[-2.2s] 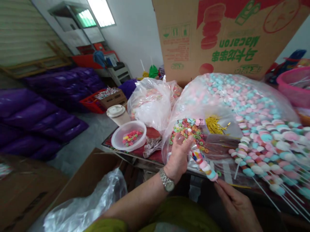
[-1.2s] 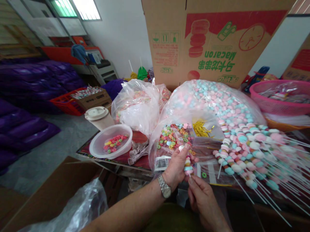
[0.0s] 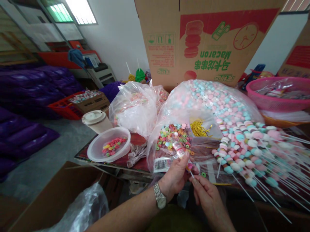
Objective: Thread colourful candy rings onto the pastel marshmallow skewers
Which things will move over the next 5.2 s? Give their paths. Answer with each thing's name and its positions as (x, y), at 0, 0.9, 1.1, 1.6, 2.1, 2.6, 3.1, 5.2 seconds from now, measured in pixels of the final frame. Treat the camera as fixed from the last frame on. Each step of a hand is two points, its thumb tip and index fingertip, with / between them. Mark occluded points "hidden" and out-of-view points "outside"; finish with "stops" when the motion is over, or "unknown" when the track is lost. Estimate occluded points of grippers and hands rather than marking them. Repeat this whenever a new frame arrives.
pastel marshmallow skewer: (183, 157) (192, 149) (191, 163) (186, 163) (189, 168) (174, 157) (177, 158) (172, 157)
clear printed candy sleeve: (181, 153) (191, 147) (191, 163) (186, 163) (189, 168) (174, 157) (177, 158) (172, 157)
gold twist tie: hidden hidden hidden hidden hidden hidden (200, 134) (167, 171)
left hand: (185, 148)/(191, 157) (192, 171)/(191, 157) (192, 168)/(193, 169) (194, 168)/(189, 174) (192, 186)/(191, 185) (180, 152)/(178, 159) (183, 151)/(183, 158) unknown
right hand: (192, 178)/(190, 190) (203, 168)/(206, 182) (209, 167)/(207, 174) (217, 154)/(213, 157) (190, 197)/(198, 210) (196, 126)/(197, 123) (203, 141)/(202, 146) (172, 169)/(175, 181)

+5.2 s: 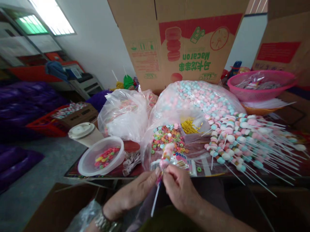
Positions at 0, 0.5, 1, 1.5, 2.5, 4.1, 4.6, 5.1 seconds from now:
pastel marshmallow skewer: (165, 158) (210, 170) hidden hidden hidden hidden hidden hidden
clear printed candy sleeve: (165, 158) (210, 170) hidden hidden hidden hidden hidden hidden
pastel marshmallow skewer: hidden hidden hidden hidden hidden (208, 169) (204, 174) (187, 167)
clear printed candy sleeve: hidden hidden hidden (176, 160) (189, 158) hidden (184, 166) (184, 165)
right hand: (167, 169)/(170, 180) (208, 175)/(209, 168) unknown

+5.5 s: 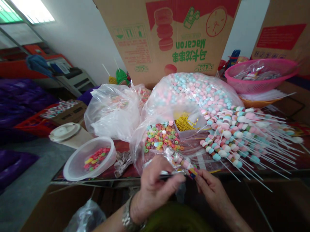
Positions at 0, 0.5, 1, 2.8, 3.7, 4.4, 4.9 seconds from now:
pastel marshmallow skewer: (181, 160) (165, 155) (169, 162) (159, 161) (174, 179) (172, 181) (166, 185)
clear printed candy sleeve: (179, 159) (165, 155) (169, 162) (159, 161) (174, 179) (172, 181) (166, 185)
gold twist tie: hidden hidden hidden (194, 120) (180, 158) (180, 163) (176, 166)
left hand: (187, 183)/(183, 170) (176, 156)/(178, 164) (163, 164)/(166, 152) (165, 154)/(165, 157) (183, 166)/(180, 167) (180, 168)/(180, 176) (174, 171)/(172, 157)
right hand: (194, 175)/(194, 184) (176, 177)/(173, 181) (189, 170)/(196, 182) (198, 114)/(197, 115) (181, 167)/(181, 173) (179, 169)/(182, 171) (177, 170)/(176, 178)

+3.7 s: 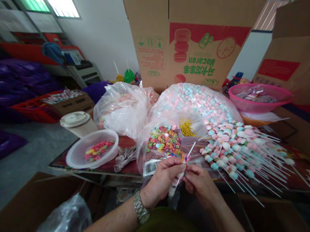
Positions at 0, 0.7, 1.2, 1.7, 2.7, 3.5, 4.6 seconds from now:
pastel marshmallow skewer: (177, 178) (174, 181) (169, 183) (173, 154) hidden hidden hidden
clear printed candy sleeve: (177, 178) (174, 181) (169, 183) (173, 154) hidden hidden hidden
gold twist tie: (184, 160) (182, 166) (180, 167) hidden hidden hidden hidden
clear printed candy sleeve: hidden hidden hidden hidden (172, 164) (201, 186) (178, 163)
left hand: (187, 166)/(184, 168) (182, 169)/(181, 178) (179, 170)/(176, 158) (148, 165)/(149, 195) (169, 158)/(167, 162) (200, 193)/(196, 189) (172, 163)/(178, 163)
right hand: (184, 168)/(183, 175) (181, 171)/(183, 174) (181, 170)/(179, 178) (168, 169)/(169, 180) (226, 185)/(224, 181) (207, 186)/(207, 194) (237, 186)/(227, 178)

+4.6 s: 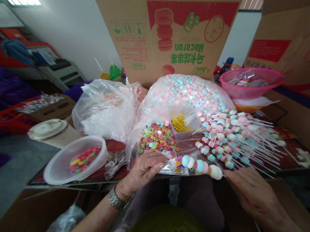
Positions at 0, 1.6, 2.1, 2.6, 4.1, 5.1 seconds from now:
pastel marshmallow skewer: (200, 167) (205, 178) (198, 183) (190, 171) (170, 163) (166, 156)
clear printed candy sleeve: (170, 164) (176, 173) (180, 174) (177, 166) (158, 150) (159, 146)
left hand: (163, 165)/(170, 164) (174, 171)/(172, 180) (181, 168)/(179, 172) (182, 181)/(181, 166) (155, 133)/(155, 133) (164, 138)/(165, 141)
right hand: (233, 179)/(223, 172) (242, 191)/(232, 192) (225, 194)/(222, 204) (213, 188)/(210, 198) (182, 182)/(182, 193) (179, 175)/(176, 185)

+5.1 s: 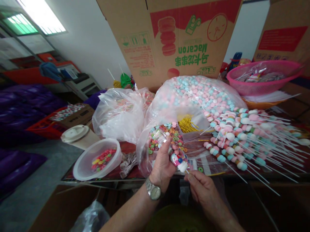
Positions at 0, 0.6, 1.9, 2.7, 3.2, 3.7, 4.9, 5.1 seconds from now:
pastel marshmallow skewer: (174, 155) (173, 148) (175, 149) (173, 154) (171, 152) (175, 152) (175, 146) (180, 149)
clear printed candy sleeve: (167, 146) (171, 145) (174, 145) (170, 150) (169, 148) (172, 149) (174, 145) (179, 147)
left hand: (171, 138)/(172, 141) (178, 145)/(183, 153) (172, 141)/(182, 150) (167, 134)/(169, 140) (165, 131)/(169, 139) (172, 138)/(174, 140) (194, 159)/(201, 169) (186, 179)/(184, 181)
right hand: (187, 174)/(185, 184) (188, 173)/(188, 185) (190, 181)/(185, 190) (197, 184)/(193, 193) (189, 187)/(190, 201) (199, 179)/(196, 191) (189, 169)/(183, 167) (194, 165)/(195, 175)

